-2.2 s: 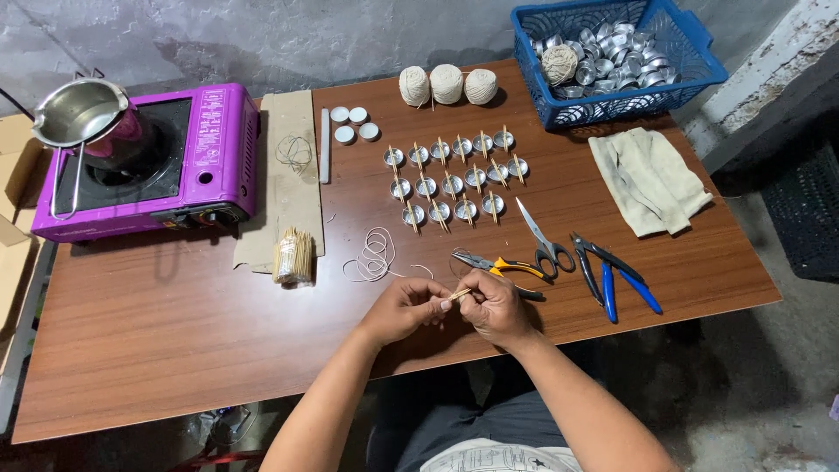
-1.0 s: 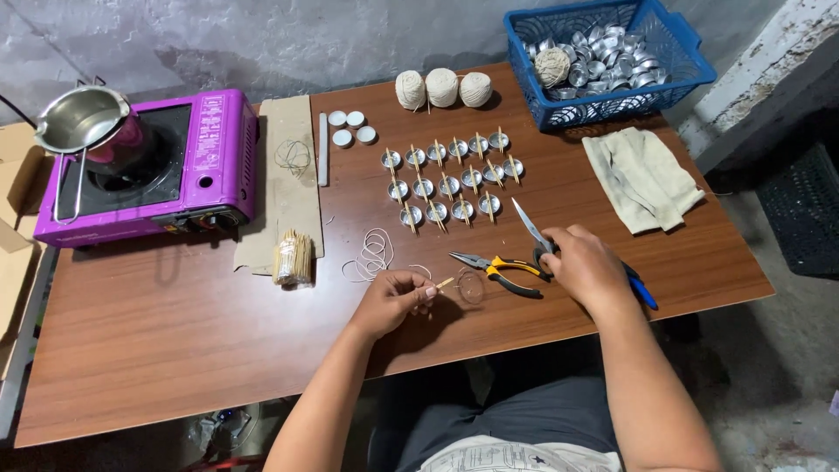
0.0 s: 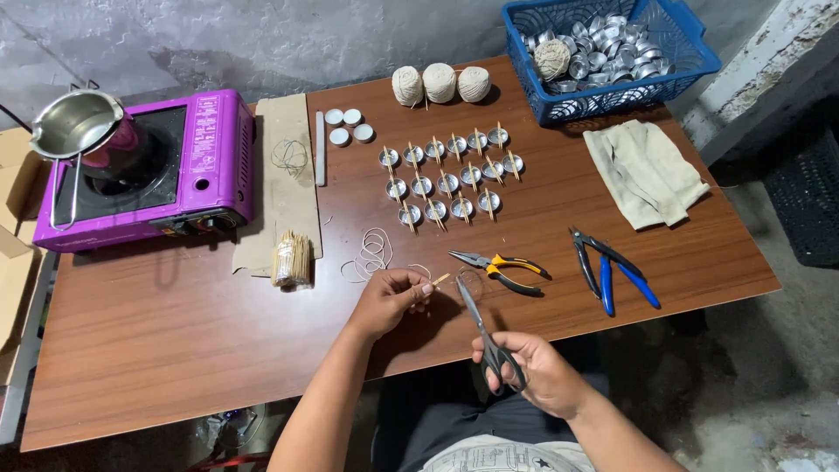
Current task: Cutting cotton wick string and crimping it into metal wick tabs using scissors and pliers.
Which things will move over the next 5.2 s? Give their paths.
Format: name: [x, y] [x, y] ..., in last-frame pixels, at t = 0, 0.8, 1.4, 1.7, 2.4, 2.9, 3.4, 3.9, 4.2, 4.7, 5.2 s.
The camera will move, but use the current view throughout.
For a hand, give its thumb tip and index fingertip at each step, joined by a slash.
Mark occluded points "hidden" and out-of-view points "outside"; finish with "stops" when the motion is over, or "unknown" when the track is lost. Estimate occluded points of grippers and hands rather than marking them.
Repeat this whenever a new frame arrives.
black-handled scissors: [488, 341] [470, 341] [470, 338] [471, 338] [473, 333] [550, 235] [540, 229] [544, 236] stops
right hand: [501, 367]/[473, 346] [479, 361]/[456, 346] [474, 355]/[458, 343] [473, 355]/[457, 342] [472, 356]/[461, 339] [558, 261]/[559, 246] [550, 251]/[547, 243] [435, 284]/[431, 277] [438, 284]/[435, 280] [445, 285]/[440, 287] [449, 282]/[445, 284]

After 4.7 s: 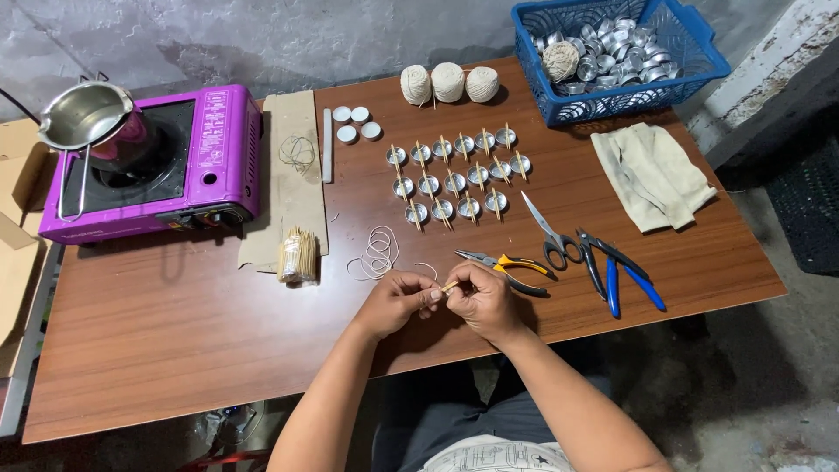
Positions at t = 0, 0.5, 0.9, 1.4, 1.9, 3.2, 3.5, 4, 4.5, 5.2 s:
yellow and black needle-nose pliers: [502, 265] [502, 265] [502, 265] [502, 265] [502, 265] [507, 291] [494, 311] [489, 320] stops
left hand: [442, 292]/[443, 295] [445, 294]/[444, 284] [444, 290]/[446, 286] [439, 284]/[441, 279] [442, 288]/[443, 282] [437, 284]/[438, 278] [438, 290]/[438, 282] [440, 293]/[441, 286] [439, 296]/[439, 291] [443, 299]/[441, 294]
right hand: [453, 285]/[448, 287] [456, 282]/[453, 284] [452, 279]/[449, 281] [449, 279]/[452, 273] [448, 277]/[452, 281] [509, 310]/[508, 296] [498, 311]/[492, 305] [487, 322]/[478, 317] stops

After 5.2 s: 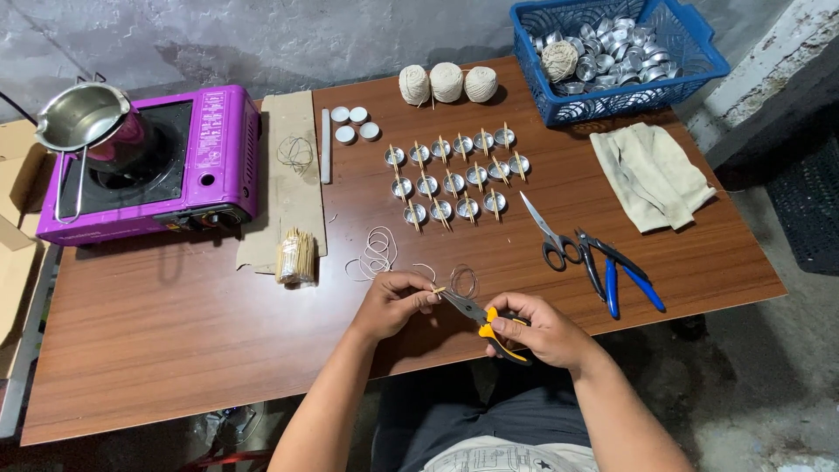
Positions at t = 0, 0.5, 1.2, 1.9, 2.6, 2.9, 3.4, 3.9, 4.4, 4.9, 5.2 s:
wooden toothpick wick holder: [437, 291] [437, 292] [438, 292] [436, 293] [435, 292] [434, 291] [432, 289] [425, 276] stops
yellow and black needle-nose pliers: [489, 323] [489, 323] [488, 325] [483, 325] [484, 328] [480, 331] [470, 338] [508, 291] [528, 272] [531, 273] [522, 273]
left hand: [442, 300]/[440, 295] [441, 301]/[440, 296] [442, 302]/[439, 298] [443, 300]/[440, 296] [441, 298]/[440, 296] [441, 298]/[440, 296] [436, 293]/[439, 294] [428, 279]/[431, 273] stops
right hand: [491, 319]/[481, 321] [490, 319]/[482, 321] [489, 324]/[476, 326] [473, 351]/[469, 334] [472, 354]/[467, 340] [471, 356]/[470, 345] [471, 362]/[463, 351] [495, 311]/[488, 290] [517, 277]/[514, 259] [512, 280]/[522, 268] [508, 280]/[520, 273]

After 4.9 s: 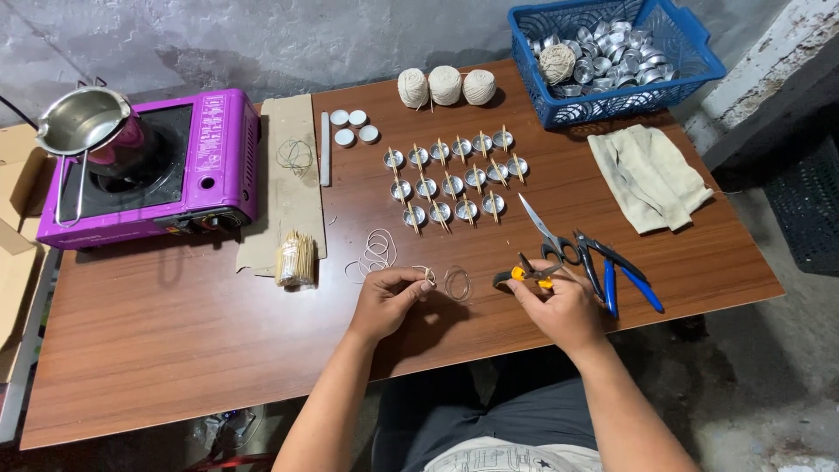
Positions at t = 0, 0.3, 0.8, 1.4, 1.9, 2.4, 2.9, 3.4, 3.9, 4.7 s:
wooden toothpick wick holder: [427, 277] [429, 276] [428, 275] [428, 276] [427, 275] [424, 269] [419, 261] [426, 262] [437, 274] [446, 283]
yellow and black needle-nose pliers: [528, 274] [519, 275] [495, 266] [515, 270] [521, 270] [516, 260] [503, 259] stops
left hand: [429, 285]/[430, 280] [429, 285]/[430, 280] [429, 284]/[429, 278] [429, 285]/[430, 281] [428, 284]/[428, 280] [427, 279]/[429, 272] [421, 269]/[431, 268] [429, 274]/[434, 270] [437, 283]/[442, 278] [436, 295]/[441, 291]
right hand: [510, 282]/[520, 269] [506, 281]/[517, 275] [488, 272]/[497, 259] [495, 265]/[502, 264] [500, 267]/[510, 267] [491, 268]/[512, 244] [486, 271]/[510, 231] [485, 268]/[501, 245] [450, 279]/[443, 268] [450, 284]/[445, 283]

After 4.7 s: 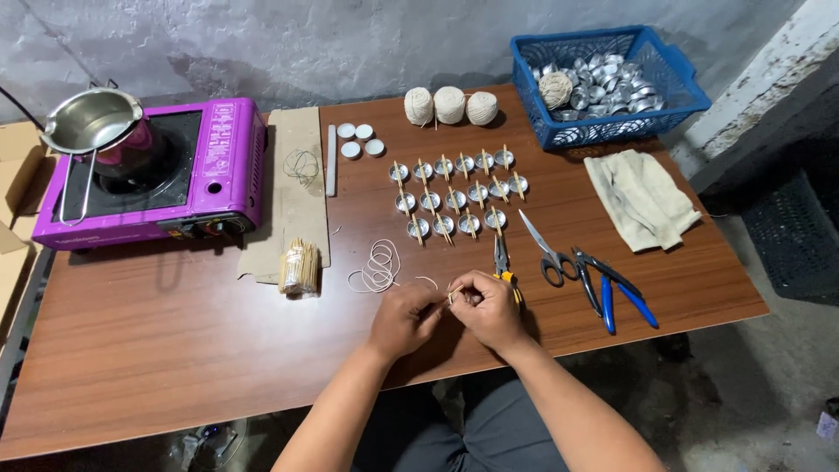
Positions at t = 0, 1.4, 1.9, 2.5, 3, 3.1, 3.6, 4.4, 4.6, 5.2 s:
wooden toothpick wick holder: [452, 294] [441, 233] [434, 230] [428, 222] [424, 221] [425, 222] [427, 221] [471, 233] [474, 233] [494, 227]
aluminium tealight cup: hidden hidden hidden [567, 118] [523, 219] [529, 220] [525, 207] stops
left hand: [442, 306]/[447, 302] [442, 237]/[445, 237] [436, 241]/[438, 244] [432, 230]/[431, 229] [428, 229]/[429, 227] [428, 229]/[429, 227] [431, 228]/[431, 227] [478, 246]/[480, 247] [481, 248]/[484, 250] [488, 251]/[486, 241]
right hand: [455, 295]/[451, 294] [595, 67]/[590, 69] [574, 77]/[573, 76] [560, 123]/[562, 105] [525, 229]/[528, 215] [527, 231]/[529, 213] [526, 218]/[529, 199] [484, 257]/[475, 252] [485, 255]/[477, 261] [500, 247]/[497, 256]

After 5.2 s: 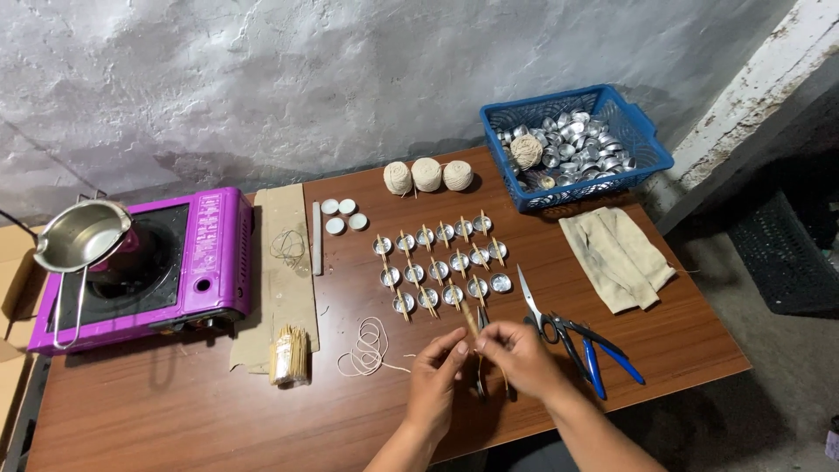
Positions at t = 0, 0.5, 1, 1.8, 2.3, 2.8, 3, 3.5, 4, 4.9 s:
wooden toothpick wick holder: [471, 321] [504, 287] stops
yellow and black needle-nose pliers: [482, 319] [482, 319] [482, 319] [482, 319] [497, 342] stops
blue and black wire cutters: [590, 350] [590, 350] [590, 350] [590, 350] [590, 350] [590, 350] [590, 350] [590, 350] [590, 350] [586, 319]
loose white wick string: [368, 349] [368, 349] [368, 349] [368, 349] [368, 349] [378, 339] [392, 347] [399, 349] [430, 343] [430, 343]
thin dark wire coil: [448, 370] [448, 370] [448, 370] [448, 370] [437, 374] [434, 378] [435, 365] [442, 362] [469, 370] [469, 370]
left hand: [466, 346]/[466, 331] [427, 375]/[424, 367] [434, 380]/[432, 371] [424, 383]/[423, 372] [438, 396]/[442, 375] [413, 389]/[390, 343] [414, 393]/[406, 358] [439, 406]/[409, 350] [482, 411]/[461, 356] [480, 413]/[453, 354]
right hand: [477, 342]/[476, 350] [510, 299]/[508, 313] [507, 298]/[503, 309] [473, 360]/[476, 346] [493, 373]/[489, 360] [438, 402]/[430, 377] [441, 386]/[434, 370] [466, 388]/[442, 368] [483, 379]/[480, 348] [579, 342]/[600, 308]

